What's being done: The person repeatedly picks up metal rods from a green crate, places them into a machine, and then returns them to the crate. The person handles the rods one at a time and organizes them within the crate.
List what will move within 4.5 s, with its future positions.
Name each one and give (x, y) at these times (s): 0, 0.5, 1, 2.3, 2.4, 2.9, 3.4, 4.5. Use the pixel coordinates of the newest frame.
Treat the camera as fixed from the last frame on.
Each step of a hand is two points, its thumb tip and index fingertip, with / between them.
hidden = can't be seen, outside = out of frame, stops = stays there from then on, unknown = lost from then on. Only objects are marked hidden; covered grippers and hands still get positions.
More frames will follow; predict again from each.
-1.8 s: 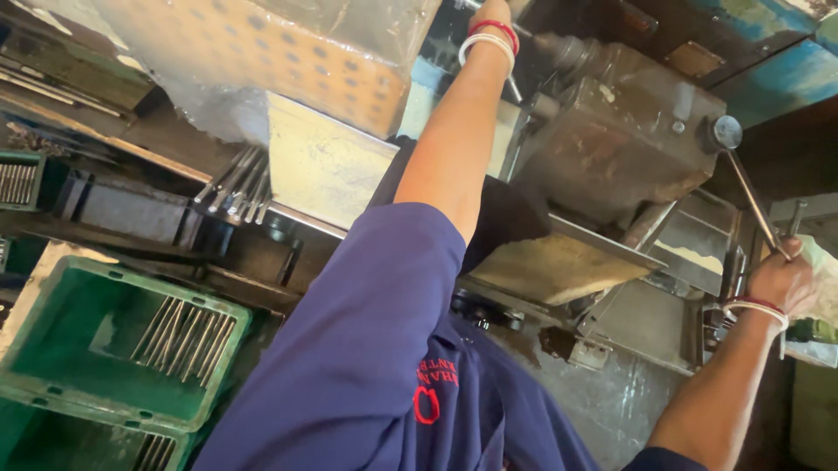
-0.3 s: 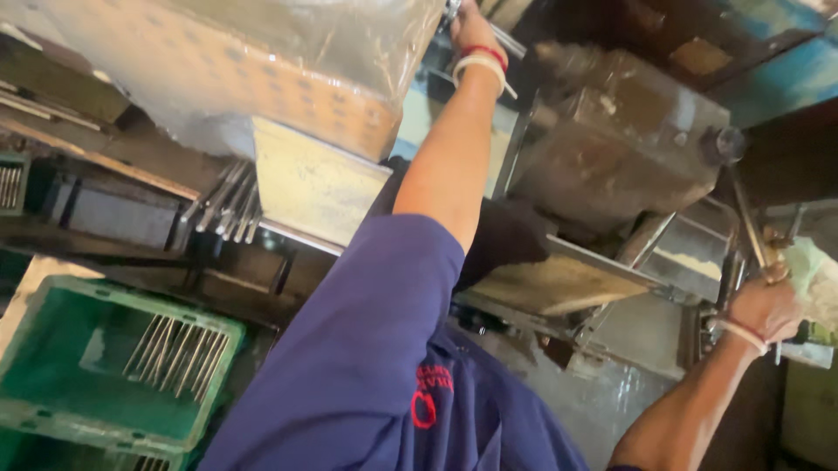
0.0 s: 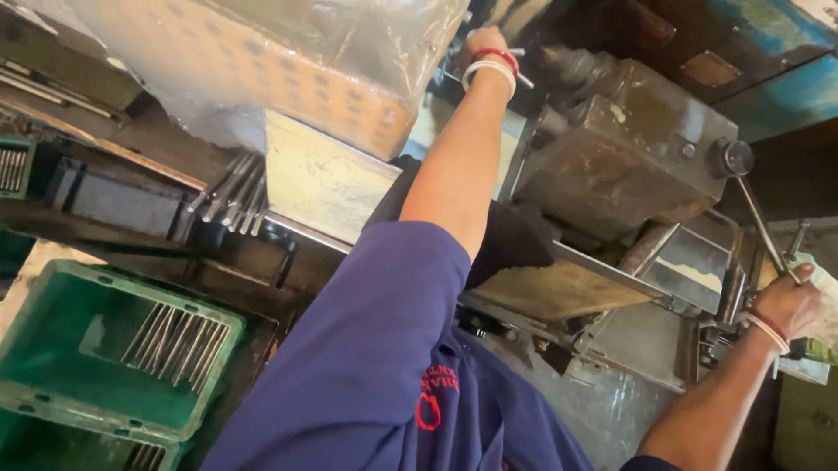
short steel rod: (504, 51) (489, 47) (490, 20) (586, 24) (592, 44) (232, 329) (137, 357) (140, 403)
small metal clamp collar: (458, 18) (454, 25) (442, 11) (585, 18) (602, 50) (232, 329) (136, 356) (119, 388)
steel machine lever with round hub: (762, 222) (761, 229) (762, 219) (744, 291) (744, 291) hidden hidden hidden
left hand: (477, 15)/(482, 31) (458, 17)/(465, 23) (455, 5)/(459, 8) (610, 49)/(619, 30) (623, 80)/(627, 67) (263, 356)/(253, 314) (144, 350)/(147, 341) (137, 367)/(150, 373)
right hand: (811, 264)/(784, 285) (802, 265)/(780, 277) (783, 268)/(765, 292) (539, 347)/(568, 364) (532, 335)/(560, 346) (495, 347)/(518, 354) (334, 345)/(342, 339) (165, 386)/(172, 388)

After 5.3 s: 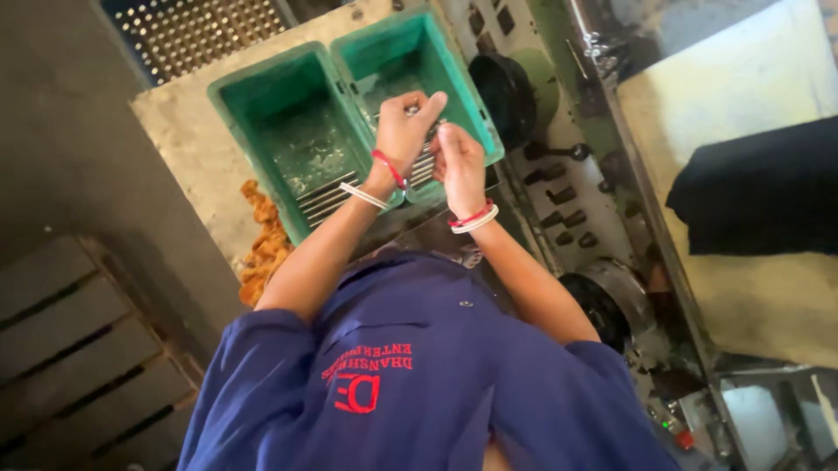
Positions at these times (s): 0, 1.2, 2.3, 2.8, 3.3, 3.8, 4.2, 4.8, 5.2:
short steel rod: hidden hidden hidden (382, 124) (423, 143) (397, 138) (386, 168) (407, 157) (428, 133)
small metal clamp collar: (412, 110) (394, 91) hidden hidden (398, 124) (405, 114) (403, 121) (423, 126) (431, 129)
small hex key: (440, 124) hidden hidden hidden hidden hidden (446, 153) (445, 152) (449, 157)
left hand: (439, 97)/(430, 122) (416, 69)/(412, 96) (338, 177)/(334, 169) (365, 109)/(366, 127) (400, 101)/(412, 110) (434, 106)/(419, 100) (433, 110)/(426, 137) (454, 121)/(440, 147) (466, 122)/(447, 147)
right hand: (451, 129)/(441, 152) (421, 131)/(424, 122) (442, 166)/(446, 157) (409, 151)/(406, 166) (436, 161)/(447, 163) (446, 161)/(447, 169) (450, 163)/(453, 153) (447, 163)/(458, 179) (451, 167)/(455, 193)

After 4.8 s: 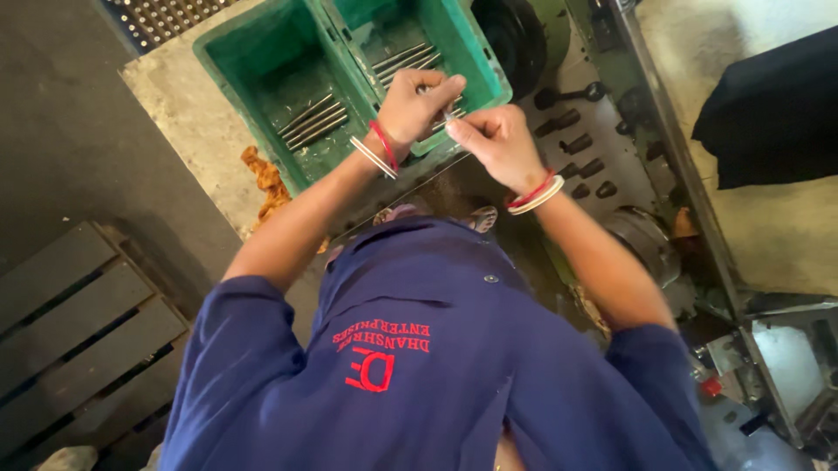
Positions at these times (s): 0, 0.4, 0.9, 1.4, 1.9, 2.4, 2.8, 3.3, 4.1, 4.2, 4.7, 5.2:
short steel rod: (409, 124) (430, 97) (331, 119) (381, 130) (385, 64) (726, 105) outside outside outside outside outside outside
small metal clamp collar: (424, 89) (432, 92) (307, 84) (364, 95) (382, 22) (643, 8) outside outside outside outside outside hidden
left hand: (458, 82)/(444, 112) (470, 82)/(451, 111) (298, 64)/(306, 75) (355, 77)/(363, 79) outside outside outside outside outside outside outside outside
right hand: (451, 128)/(464, 146) (456, 133)/(461, 161) (584, 263)/(575, 291) (557, 260)/(553, 284) (589, 288)/(597, 290) outside outside outside outside outside outside outside

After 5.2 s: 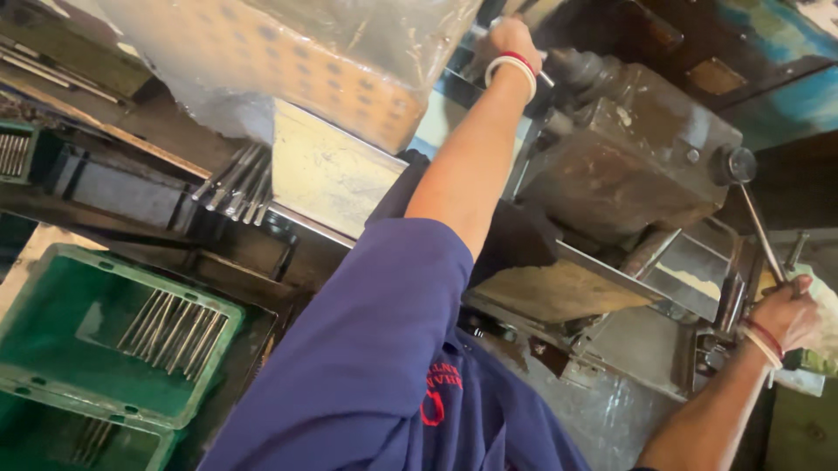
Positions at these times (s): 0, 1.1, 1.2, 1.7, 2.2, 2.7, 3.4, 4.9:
short steel rod: (517, 56) (513, 40) (514, 38) (461, 97) (378, 187) (232, 348) (66, 420) (82, 402)
small metal clamp collar: hidden hidden hidden hidden hidden (232, 348) (55, 412) (32, 415)
steel machine lever with round hub: (761, 229) (755, 224) (754, 224) (756, 249) (756, 249) hidden hidden hidden
left hand: (506, 13)/(504, 23) (478, 23)/(483, 38) (476, 22)/(480, 39) (504, 28)/(493, 37) (581, 32)/(595, 34) (252, 346)/(227, 341) (68, 396)/(85, 399) (18, 395)/(53, 405)
right hand: (811, 276)/(768, 292) (794, 275)/(772, 296) (791, 275)/(771, 295) (781, 325)/(811, 317) (523, 369)/(544, 373) (480, 400)/(496, 399) (183, 370)/(194, 377) (121, 403)/(117, 389)

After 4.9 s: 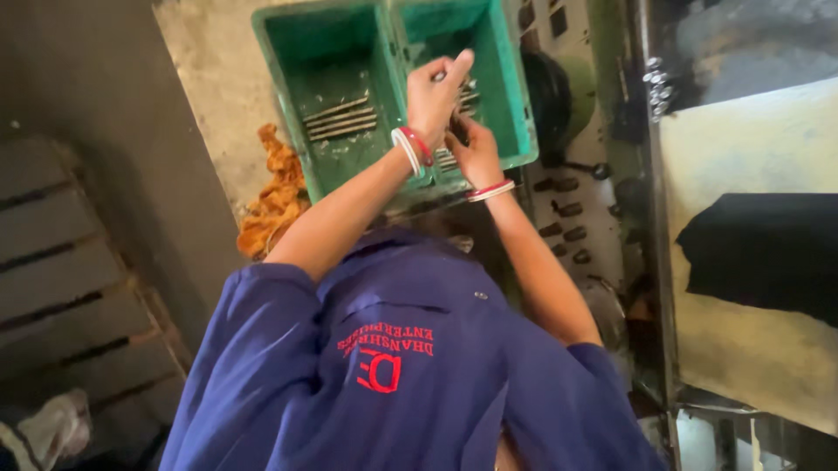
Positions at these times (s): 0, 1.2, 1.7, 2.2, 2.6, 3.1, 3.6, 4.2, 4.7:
short steel rod: hidden (335, 96) (374, 78) (462, 131) (466, 125) (443, 128) (428, 151) (482, 116) (378, 121)
small metal clamp collar: (439, 77) hidden hidden hidden (447, 104) (459, 97) (473, 101) (492, 105) (370, 83)
left hand: (460, 55)/(455, 86) (345, 84)/(345, 89) (380, 90)/(370, 82) (423, 68)/(421, 91) (455, 81)/(466, 92) (491, 89)/(471, 107) (497, 111)/(477, 134) (530, 108)/(501, 130) (371, 57)/(375, 68)
right hand: (447, 133)/(449, 122) (480, 147)/(484, 141) (459, 141)/(461, 133) (483, 152)/(491, 161) (477, 153)/(490, 156) (501, 147)/(503, 146) (496, 151)/(504, 143) (500, 147)/(507, 181) (571, 267)/(562, 295)

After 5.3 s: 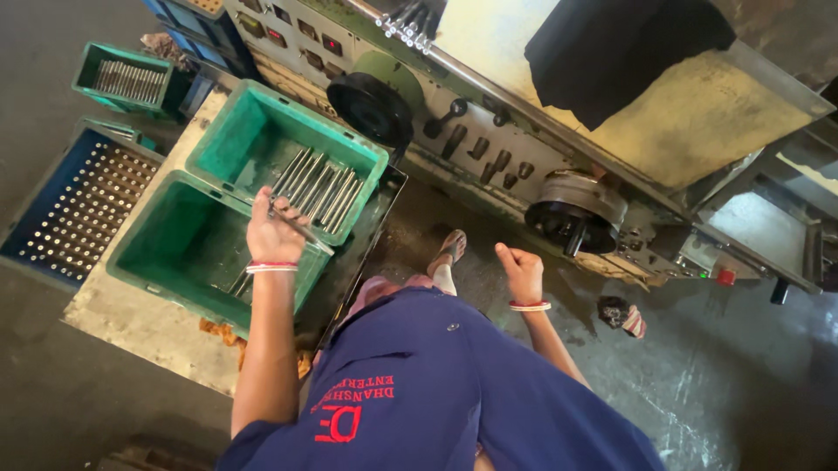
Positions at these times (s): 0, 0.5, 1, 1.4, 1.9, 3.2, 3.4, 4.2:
short steel rod: (300, 229) (266, 249) (258, 272) (256, 288) (270, 265) (263, 268) (264, 272) (247, 285)
long steel rod: hidden hidden hidden (436, 37) (428, 73) (440, 142) (425, 77) hidden
small metal clamp collar: (272, 209) (235, 233) (222, 259) (217, 281) (237, 252) (230, 254) (231, 257) (211, 270)
small hex key: hidden hidden hidden (425, 89) (418, 147) (447, 124) hidden hidden
left hand: (260, 197)/(267, 193) (221, 217)/(224, 213) (206, 246)/(208, 243) (201, 269)/(205, 269) (221, 242)/(223, 241) (217, 240)/(218, 237) (217, 243)/(219, 241) (195, 256)/(197, 255)
right hand: (500, 246)/(512, 268) (476, 246)/(479, 256) (454, 69)/(446, 76) (440, 38)/(433, 50) (415, 104)/(408, 111) (424, 125)/(423, 112) (410, 120)/(408, 117) (460, 49)/(456, 82)

